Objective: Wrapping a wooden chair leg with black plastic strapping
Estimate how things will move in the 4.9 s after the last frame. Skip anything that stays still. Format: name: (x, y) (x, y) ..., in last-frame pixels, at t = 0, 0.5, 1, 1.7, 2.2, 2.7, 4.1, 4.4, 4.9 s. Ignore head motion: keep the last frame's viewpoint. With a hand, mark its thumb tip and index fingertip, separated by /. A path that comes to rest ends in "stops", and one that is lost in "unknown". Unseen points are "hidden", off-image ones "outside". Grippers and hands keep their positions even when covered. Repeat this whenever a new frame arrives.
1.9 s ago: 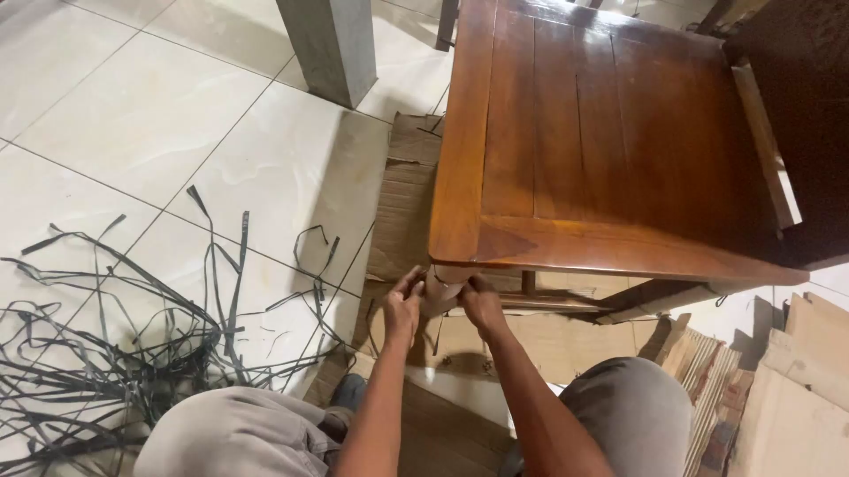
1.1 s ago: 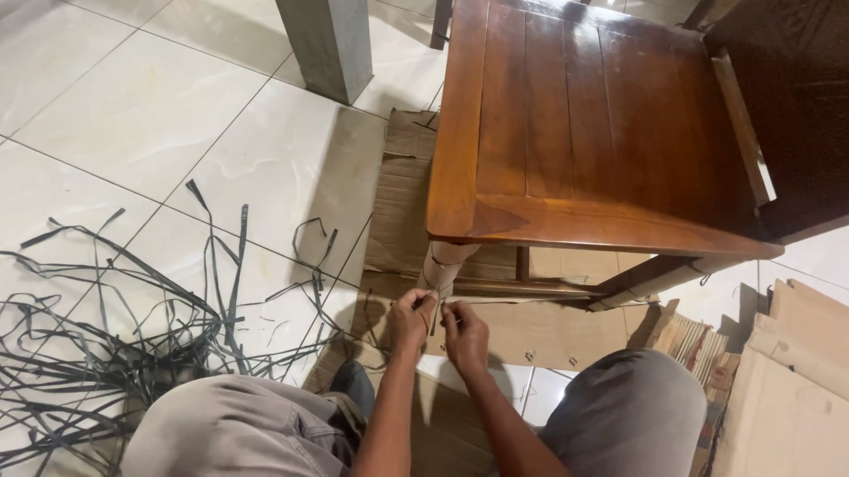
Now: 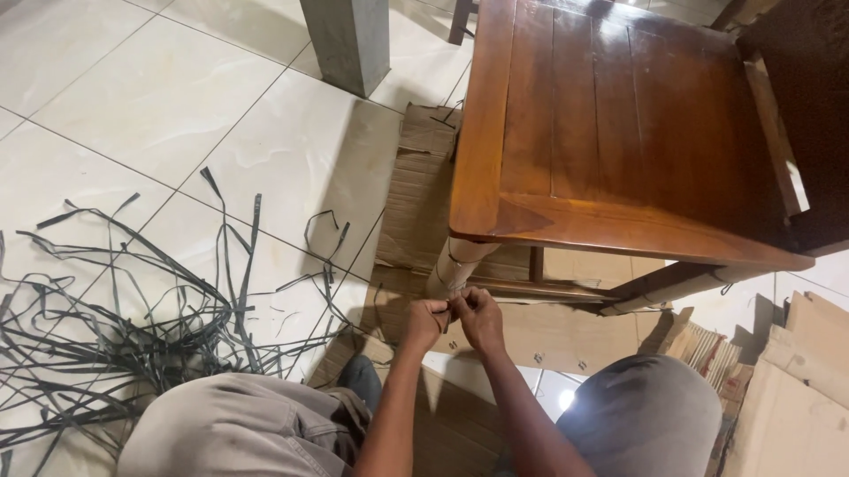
left hand: (452, 314)/(452, 308) (440, 311)/(447, 304) (422, 285)/(426, 286) (452, 292)/(456, 289) (430, 294)/(427, 291) (422, 279)/(426, 280) (425, 302)/(438, 306) (428, 300)/(438, 298) (428, 282)/(433, 279)

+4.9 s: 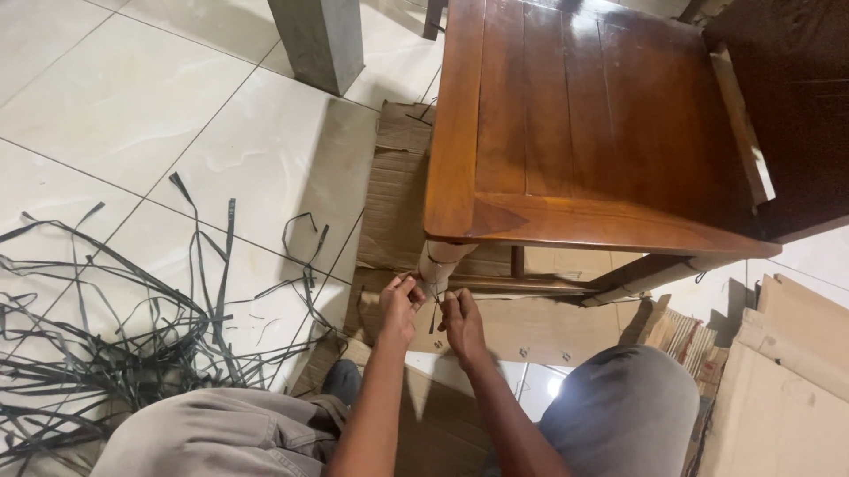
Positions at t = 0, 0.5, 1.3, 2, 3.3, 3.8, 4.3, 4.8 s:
left hand: (411, 279)/(416, 276) (428, 298)/(435, 297) (416, 300)/(424, 295) (409, 305)/(416, 301) (424, 286)/(423, 289) (419, 289)/(420, 288) (417, 294)/(418, 287) (410, 291)/(414, 289)
right hand: (451, 294)/(445, 306) (439, 302)/(443, 310) (431, 290)/(434, 303) (427, 298)/(421, 295) (430, 292)/(429, 290) (426, 291)/(424, 288) (423, 294)/(422, 293) (429, 297)/(432, 296)

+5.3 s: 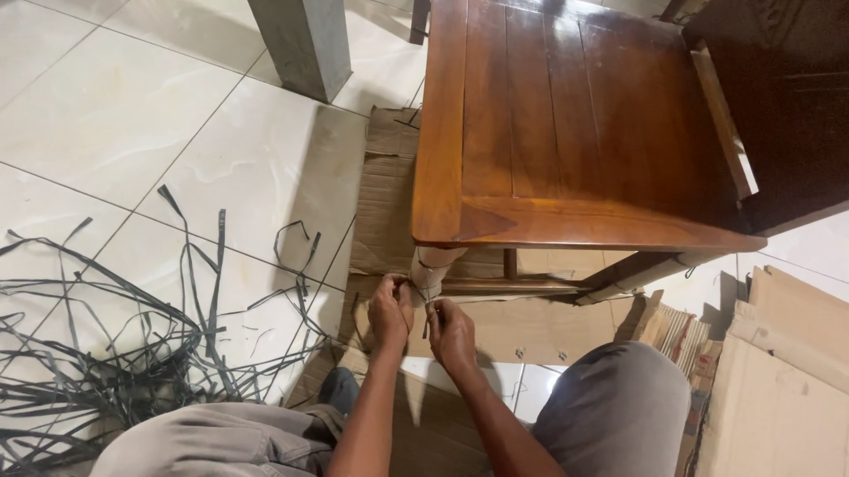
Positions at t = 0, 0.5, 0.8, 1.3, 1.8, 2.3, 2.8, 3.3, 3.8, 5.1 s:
thin black plastic strap: hidden hidden hidden hidden hidden (359, 320) (392, 348) (404, 317) (391, 319) (394, 326)
left hand: (402, 287)/(406, 281) (398, 287)/(406, 282) (402, 287)/(407, 280) (401, 284)/(405, 279) (403, 288)/(405, 288) (392, 329)/(390, 328) (377, 346)/(377, 339) (394, 303)/(384, 302) (397, 320)/(387, 313) (336, 326)/(331, 324)
right hand: (431, 310)/(429, 311) (429, 319)/(424, 316) (426, 321)/(420, 316) (428, 323)/(420, 318) (430, 324)/(422, 318) (424, 353)/(424, 353) (420, 358)/(420, 357) (425, 350)/(422, 350) (429, 349)/(427, 344) (419, 366)/(421, 358)

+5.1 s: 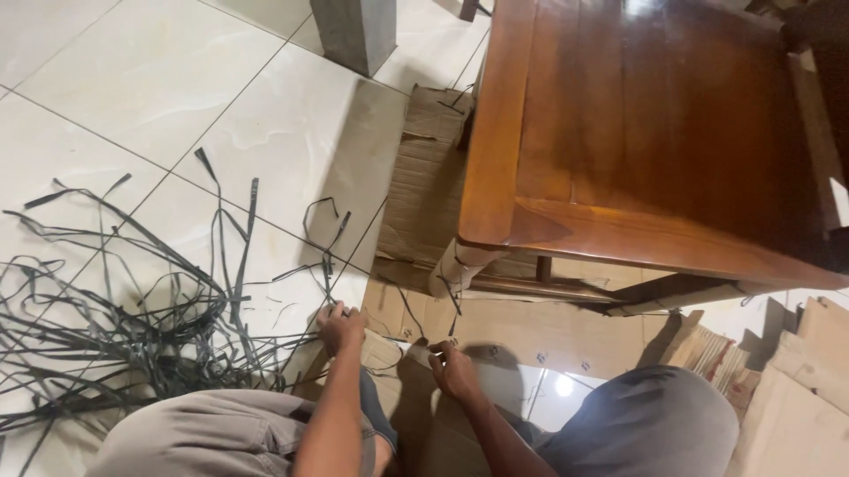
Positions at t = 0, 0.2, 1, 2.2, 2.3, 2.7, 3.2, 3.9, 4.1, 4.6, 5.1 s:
long black plastic strap: (326, 276) (331, 279) (335, 290) (387, 282) (391, 273) (406, 292) (422, 311) (415, 332) (419, 336) (438, 326) (475, 370)
left hand: (353, 308)/(347, 305) (352, 308)/(335, 303) (370, 321)/(357, 303) (392, 283)/(389, 281) (395, 267)/(392, 270) (410, 275)/(403, 273) (422, 293)/(416, 290) (408, 288)/(407, 281) (419, 296)/(417, 288) (436, 311)/(433, 308) (442, 306)/(415, 273)
right hand: (433, 358)/(435, 350) (434, 359)/(437, 351) (430, 361)/(433, 356) (429, 366)/(433, 360) (429, 367)/(433, 360) (429, 338)/(427, 343) (424, 341)/(425, 349) (434, 399)/(430, 393) (422, 357)/(429, 352) (441, 336)/(446, 339) (502, 341)/(497, 346)

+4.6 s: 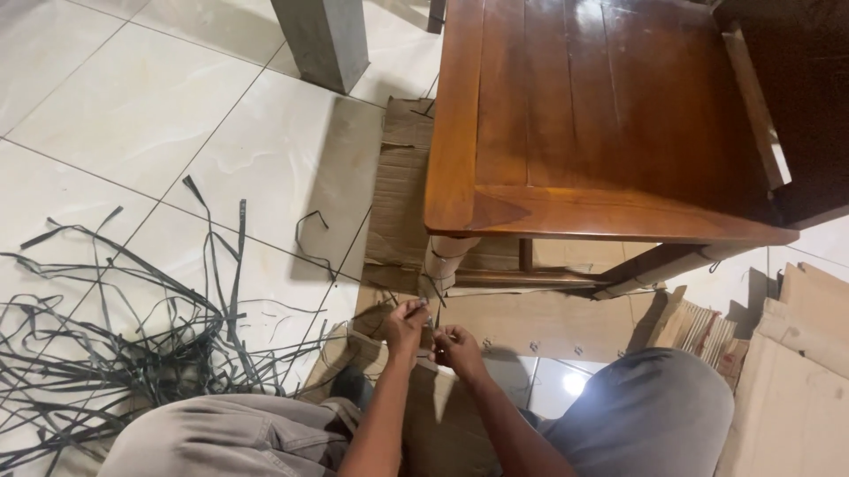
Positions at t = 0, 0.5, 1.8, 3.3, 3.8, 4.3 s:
long black plastic strap: (430, 322) (469, 363) (439, 301) (437, 303) (433, 301) (427, 304)
left hand: (428, 309)/(424, 306) (432, 303)/(404, 274) (426, 292)/(432, 270) (425, 262)/(431, 265) (413, 266)/(415, 266) (406, 288)/(401, 291)
right hand: (434, 332)/(439, 335) (495, 332)/(491, 338) (444, 299)/(443, 297) (444, 302)/(440, 294) (449, 301)/(451, 295) (460, 300)/(457, 309)

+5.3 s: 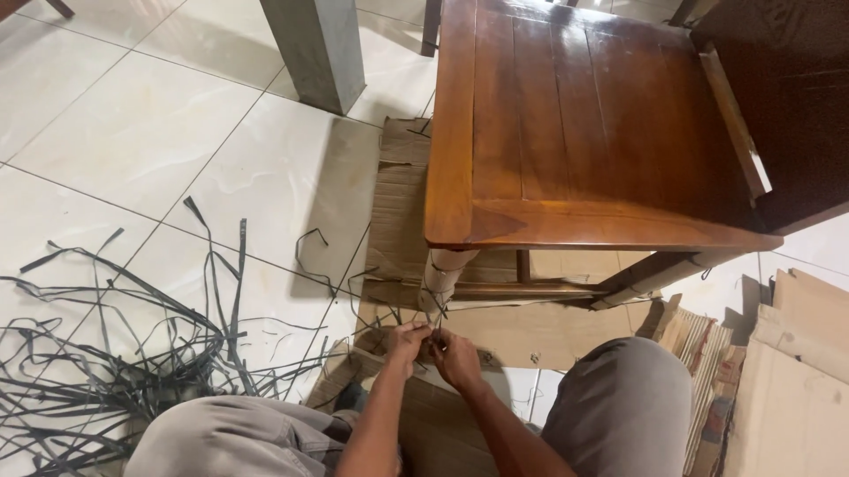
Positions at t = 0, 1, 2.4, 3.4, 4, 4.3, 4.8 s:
long black plastic strap: (428, 333) (420, 323) (424, 316) (428, 321) (425, 319) (427, 319) (421, 312)
left hand: (436, 324)/(429, 324) (415, 330)/(419, 319) (419, 304)/(422, 303) (425, 312)/(420, 314) (424, 305)/(427, 309) (421, 311)/(425, 315) (407, 302)/(411, 303)
right hand: (433, 344)/(433, 345) (429, 309)/(431, 309) (424, 308)/(427, 321) (425, 309)/(427, 327) (423, 306)/(422, 324) (423, 315)/(426, 330) (427, 317)/(430, 316)

